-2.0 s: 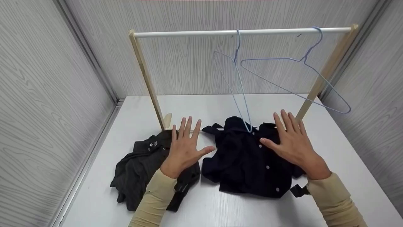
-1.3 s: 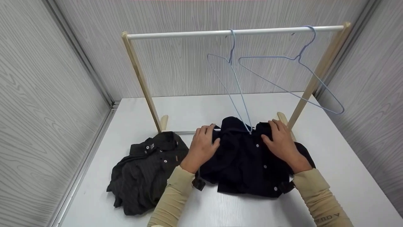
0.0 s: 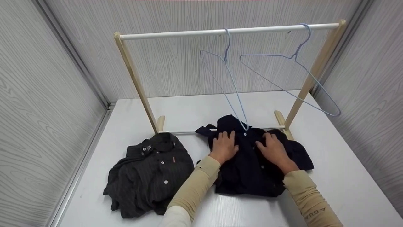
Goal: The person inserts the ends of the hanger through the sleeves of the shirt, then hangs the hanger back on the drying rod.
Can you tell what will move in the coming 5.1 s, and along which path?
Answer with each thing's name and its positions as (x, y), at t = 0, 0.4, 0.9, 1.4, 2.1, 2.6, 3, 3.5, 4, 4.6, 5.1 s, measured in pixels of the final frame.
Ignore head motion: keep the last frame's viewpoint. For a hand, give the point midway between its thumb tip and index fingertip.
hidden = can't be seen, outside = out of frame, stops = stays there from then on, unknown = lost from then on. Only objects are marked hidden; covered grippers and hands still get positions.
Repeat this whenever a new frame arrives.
left hand: (233, 135) (231, 137) (225, 138) (228, 136) (225, 131) (222, 119) (224, 120) (222, 121) (224, 125) stops
right hand: (257, 136) (264, 140) (266, 137) (268, 137) (275, 129) (278, 127) (279, 126) (285, 128) (283, 132) (283, 131) (290, 118)

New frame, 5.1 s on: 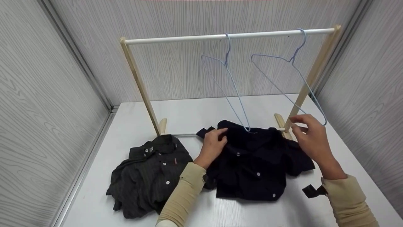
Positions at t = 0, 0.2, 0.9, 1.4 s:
right hand: (289, 119) (294, 109) (305, 84) (302, 86)

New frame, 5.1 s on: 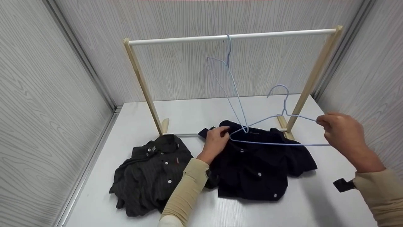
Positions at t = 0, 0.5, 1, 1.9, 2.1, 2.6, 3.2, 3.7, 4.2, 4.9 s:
blue wire hanger: (283, 127) (272, 132) (267, 137) (263, 140) (262, 140) (259, 138) (258, 137) (255, 140) (255, 140) (252, 142)
left hand: (226, 127) (234, 127) (241, 128) (248, 129) (247, 130) (245, 129) (244, 126) (252, 126) stops
right hand: (316, 119) (303, 125) (295, 129) (289, 133) (289, 133) (311, 133) (297, 147) (283, 150) stops

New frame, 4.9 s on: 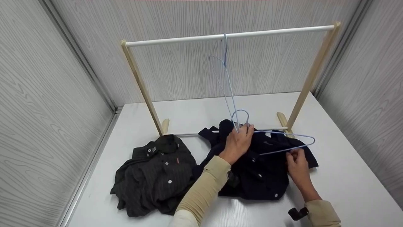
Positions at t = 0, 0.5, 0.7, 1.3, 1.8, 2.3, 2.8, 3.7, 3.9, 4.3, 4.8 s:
blue wire hanger: (251, 141) (250, 140) (251, 141) (251, 141) (252, 139) (255, 139) (258, 139) (267, 141) (271, 141) (276, 140) (280, 140)
left hand: (249, 127) (248, 125) (248, 126) (247, 127) (248, 127) (254, 129) (258, 129) (254, 136) (245, 138) (233, 137) (233, 137)
right hand: (285, 148) (290, 147) (294, 145) (305, 140) (310, 135) (298, 132) (267, 135) (271, 136) (275, 135) (280, 134) (282, 135)

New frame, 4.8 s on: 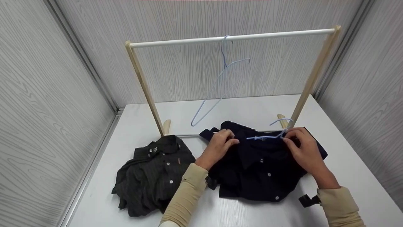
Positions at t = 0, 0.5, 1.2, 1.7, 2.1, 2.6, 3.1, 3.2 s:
blue wire hanger: (280, 141) (279, 140) (275, 140) (272, 138) (274, 137) (276, 131) (277, 126) (277, 125)
left hand: (233, 137) (231, 136) (228, 132) (226, 132) (216, 133) (219, 135) (226, 117) (226, 111)
right hand: (282, 136) (284, 138) (295, 134) (304, 142) (307, 140) (310, 135) (312, 130) (312, 128)

